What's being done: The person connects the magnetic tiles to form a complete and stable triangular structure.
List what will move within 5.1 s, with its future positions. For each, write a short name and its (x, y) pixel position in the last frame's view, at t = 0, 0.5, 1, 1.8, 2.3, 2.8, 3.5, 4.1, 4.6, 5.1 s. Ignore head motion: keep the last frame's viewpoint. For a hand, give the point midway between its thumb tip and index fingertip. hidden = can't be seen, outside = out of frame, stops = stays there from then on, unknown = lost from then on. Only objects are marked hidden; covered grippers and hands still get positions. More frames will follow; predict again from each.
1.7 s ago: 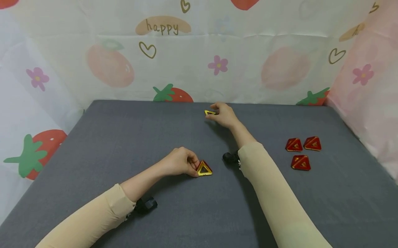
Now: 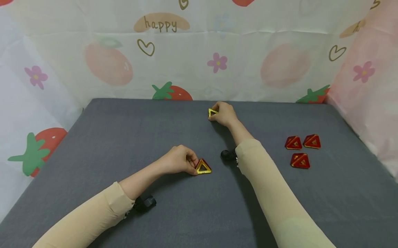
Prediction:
red and yellow triangular magnetic tile: (212, 114) (213, 116) (209, 117) (212, 126) (209, 137) (209, 156) (204, 166) stops
right hand: (208, 114) (209, 113) (207, 115) (208, 126) (205, 136) (206, 154) (204, 164) stops

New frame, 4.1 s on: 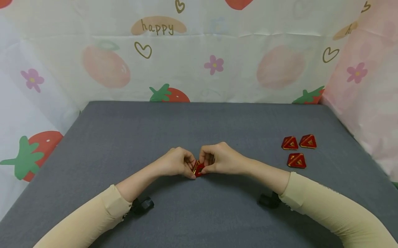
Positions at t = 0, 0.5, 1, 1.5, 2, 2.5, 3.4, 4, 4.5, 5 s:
red and yellow triangular magnetic tile: (200, 169) (201, 169) (201, 169) (201, 169) (201, 170) (200, 170) (200, 169) (201, 170) (202, 165) (228, 147)
red magnetic tile pyramid: (198, 168) (199, 167) (199, 167) (199, 167) (200, 167) (200, 168) (199, 168) (199, 169) (201, 164) (226, 146)
right hand: (200, 166) (200, 166) (199, 165) (198, 164) (199, 163) (199, 164) (199, 164) (197, 163) (200, 157) (223, 142)

